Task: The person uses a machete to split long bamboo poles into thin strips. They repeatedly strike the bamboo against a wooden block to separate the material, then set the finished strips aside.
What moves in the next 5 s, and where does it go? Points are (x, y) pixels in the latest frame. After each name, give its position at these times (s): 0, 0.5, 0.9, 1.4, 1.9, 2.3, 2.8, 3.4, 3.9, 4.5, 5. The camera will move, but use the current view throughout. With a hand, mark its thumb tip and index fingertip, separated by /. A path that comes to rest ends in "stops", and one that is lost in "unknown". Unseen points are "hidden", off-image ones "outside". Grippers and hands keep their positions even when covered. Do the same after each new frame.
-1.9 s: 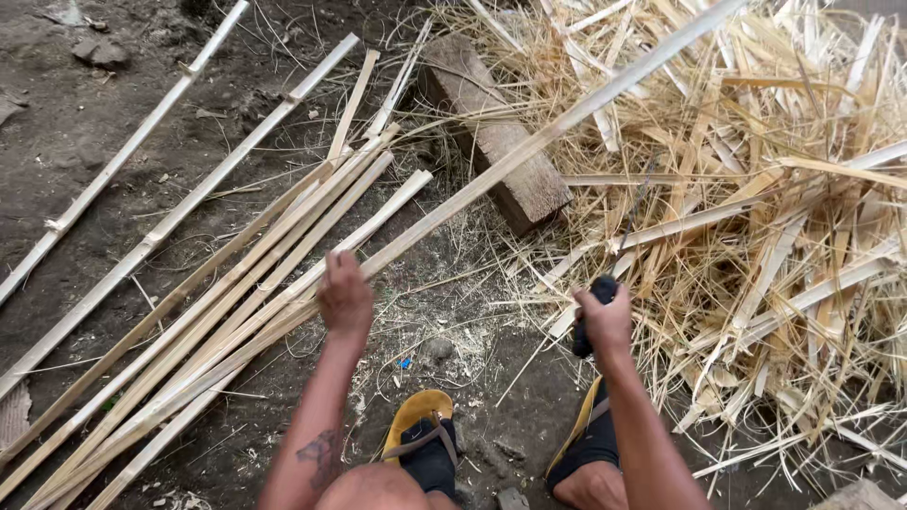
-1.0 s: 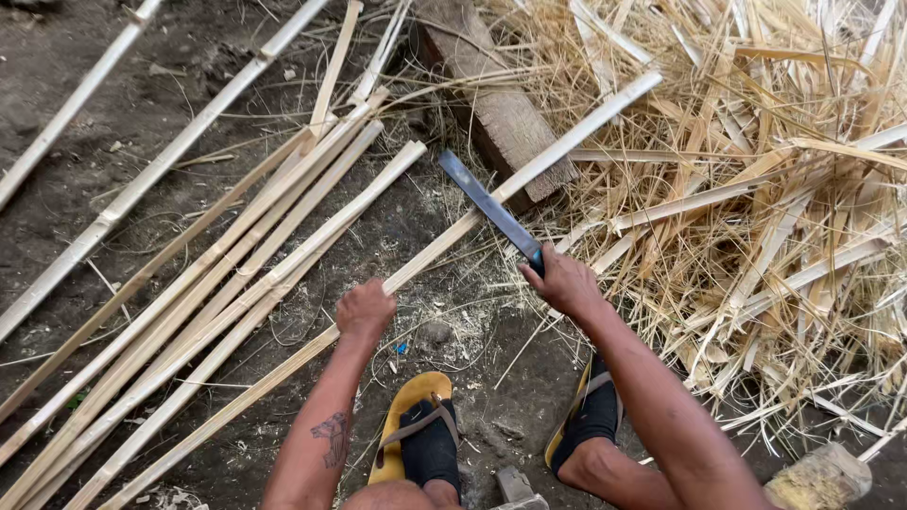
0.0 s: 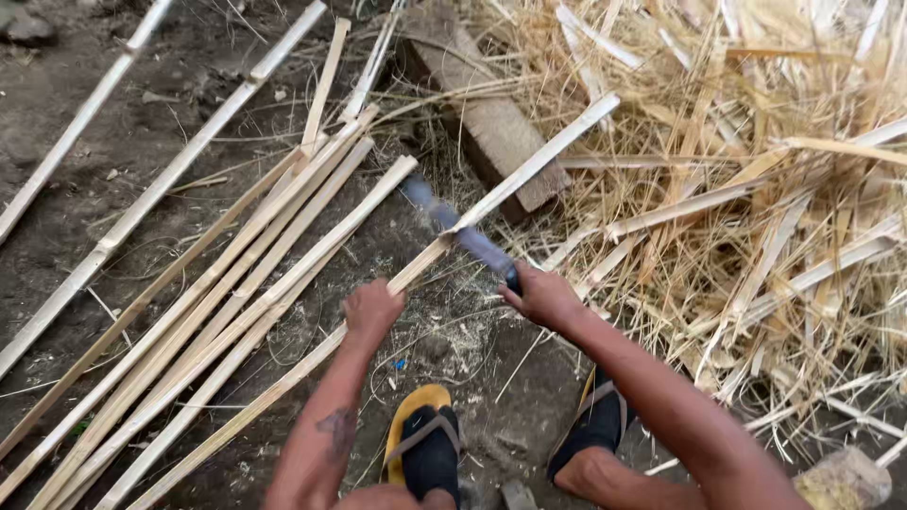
machete with black handle: (465, 237) (471, 266) (531, 202) (487, 254) (570, 179) (659, 171) (506, 249) (564, 179) (641, 149) (453, 282) (539, 183)
long bamboo strip with green back: (377, 300) (362, 317) (377, 308) (379, 310) (367, 334) (367, 334) (396, 305) (376, 334) (367, 344) (379, 319) (371, 328)
left hand: (395, 303)/(381, 302) (355, 331)/(351, 322) (385, 317)/(374, 316) (385, 303)/(381, 315) (362, 339)/(357, 341) (357, 355)/(350, 351) (411, 300)/(403, 312) (368, 343)/(369, 351) (350, 357)/(347, 373) (398, 307)/(390, 321) (378, 333)/(368, 347)
right hand: (506, 294)/(520, 284) (524, 298)/(524, 266) (556, 264)/(568, 265) (532, 295)/(544, 292) (580, 235)/(602, 232) (630, 222)/(638, 227) (534, 302)/(555, 307) (580, 235)/(602, 240) (642, 197)/(656, 212) (499, 315)/(519, 316) (570, 244)/(587, 252)

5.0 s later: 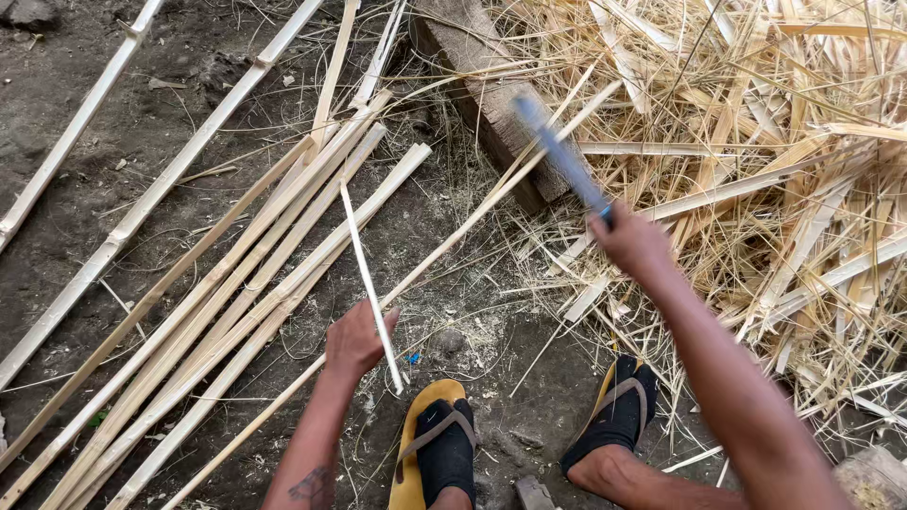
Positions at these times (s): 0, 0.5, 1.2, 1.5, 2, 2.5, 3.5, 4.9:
machete with black handle: (564, 160) (484, 239) (580, 161) (561, 173) (466, 272) (456, 278) (574, 179) (431, 273)
long bamboo strip with green back: (383, 303) (402, 289) (364, 315) (389, 287) (402, 289) (373, 312) (376, 290) (212, 373)
left hand: (390, 309)/(379, 322) (417, 279)/(417, 291) (350, 338)/(336, 361) (393, 294)/(388, 301) (408, 277)/(405, 281) (355, 331)/(353, 337) (377, 291)/(373, 298) (277, 305)/(236, 290)
right hand: (592, 226)/(609, 235) (513, 290)/(535, 295) (604, 219)/(617, 230) (583, 243)/(602, 254) (517, 297)/(534, 295) (521, 307)/(537, 306) (600, 227)/(613, 234) (436, 311)/(446, 321)

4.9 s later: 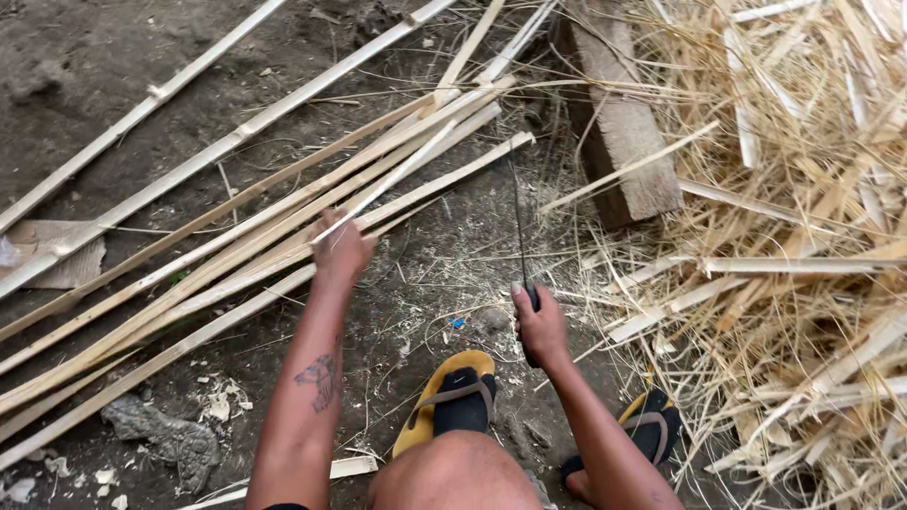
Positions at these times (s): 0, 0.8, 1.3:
machete with black handle: (523, 252) (557, 222) (545, 223)
long bamboo strip with green back: (295, 279) (311, 254) (311, 254)
short flat tan bamboo strip: (469, 45) (469, 45) (513, 43)
left hand: (371, 238)/(342, 213) (495, 131)/(463, 60) (515, 77)/(479, 50)
right hand: (517, 288)/(520, 302) (542, 268)/(553, 279) (533, 267)/(541, 283)

